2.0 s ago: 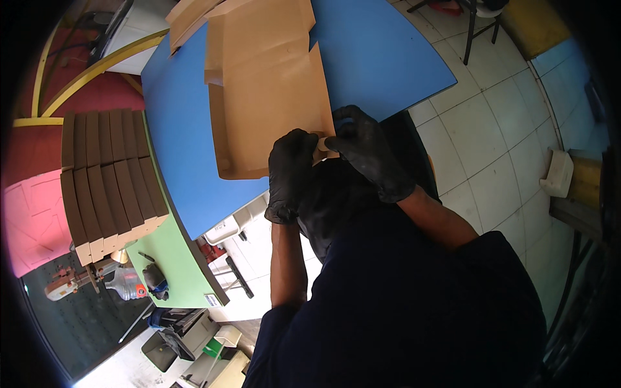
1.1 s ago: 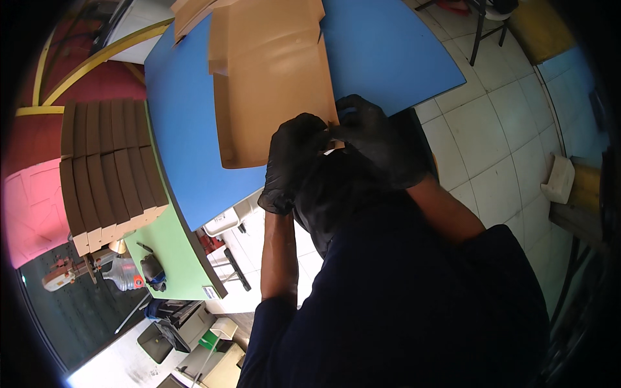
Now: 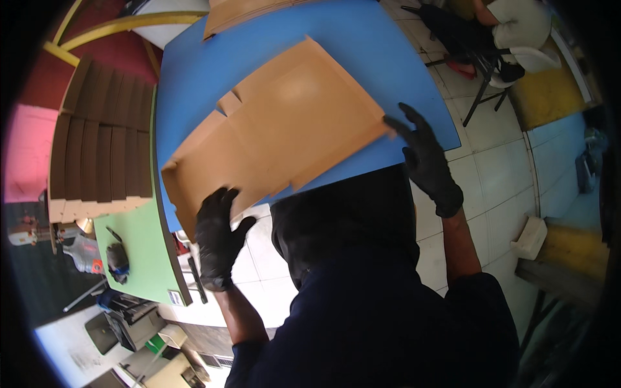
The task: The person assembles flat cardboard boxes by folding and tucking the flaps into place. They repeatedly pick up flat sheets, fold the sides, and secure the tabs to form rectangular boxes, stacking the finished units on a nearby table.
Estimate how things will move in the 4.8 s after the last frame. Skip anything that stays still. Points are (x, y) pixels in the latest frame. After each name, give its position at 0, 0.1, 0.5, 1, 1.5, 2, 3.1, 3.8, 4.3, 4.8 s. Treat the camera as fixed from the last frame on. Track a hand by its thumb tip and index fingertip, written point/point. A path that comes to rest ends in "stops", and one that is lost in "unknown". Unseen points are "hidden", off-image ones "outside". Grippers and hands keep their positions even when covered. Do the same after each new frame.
brown cardboard box: (267, 136) (265, 147) (279, 138) (283, 130) (290, 128) (292, 125) (309, 142) (308, 82) (307, 83) (311, 78)
left hand: (254, 219)/(242, 190) (298, 209)/(291, 175) (332, 187)/(340, 173) (374, 149)/(378, 139) (393, 136)/(388, 134) (385, 130)/(384, 129) (386, 218)/(390, 214) (353, 193)/(350, 187) (339, 163)/(328, 167) (331, 162)/(324, 167)
right hand: (408, 147)/(389, 124) (401, 157)/(375, 140) (400, 160)/(396, 149) (388, 159)/(400, 130) (390, 150)/(397, 139) (392, 147)/(401, 140) (411, 129)/(428, 105) (364, 161)/(368, 134) (352, 169)/(360, 140) (341, 171)/(348, 145)

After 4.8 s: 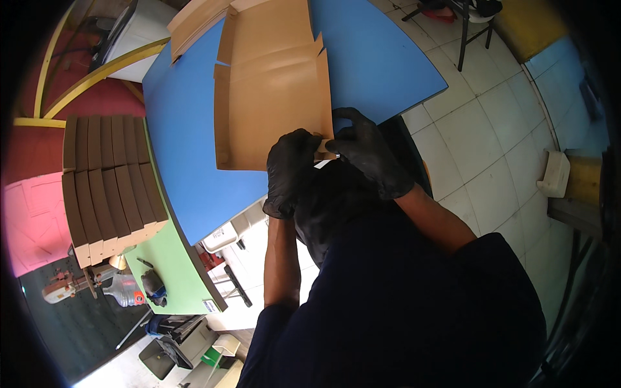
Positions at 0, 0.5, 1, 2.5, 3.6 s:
brown cardboard box: (272, 66) (273, 65) (268, 68) (309, 114) (315, 131)
left hand: (317, 140)/(313, 147) (314, 140)/(312, 145) (312, 144)/(313, 139) (263, 136)/(257, 140) (272, 173)/(269, 161)
right hand: (329, 145)/(330, 118) (327, 144)/(329, 120) (321, 142)/(323, 115) (345, 81)/(346, 58) (371, 108)/(367, 87)

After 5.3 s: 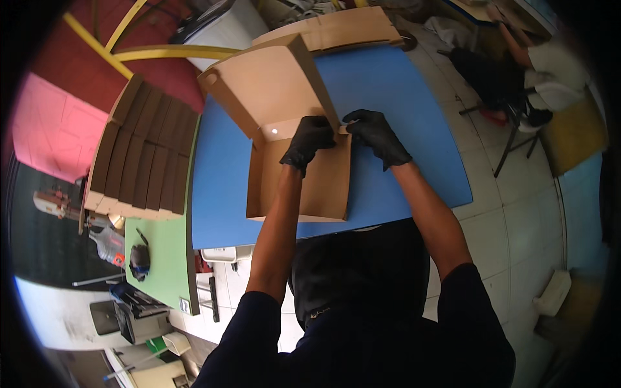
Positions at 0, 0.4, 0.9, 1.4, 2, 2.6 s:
brown cardboard box: (289, 136) (287, 132) (286, 132) (285, 137) (328, 125) (336, 106)
left hand: (332, 131)/(335, 132) (332, 135)/(333, 128) (332, 127)/(334, 125) (330, 139)/(332, 137) (276, 145)/(263, 145) (309, 150)/(297, 141)
right hand: (349, 128)/(345, 122) (349, 128)/(345, 118) (344, 127)/(342, 117) (346, 116)/(352, 114) (385, 113)/(380, 110) (320, 133)/(325, 134)

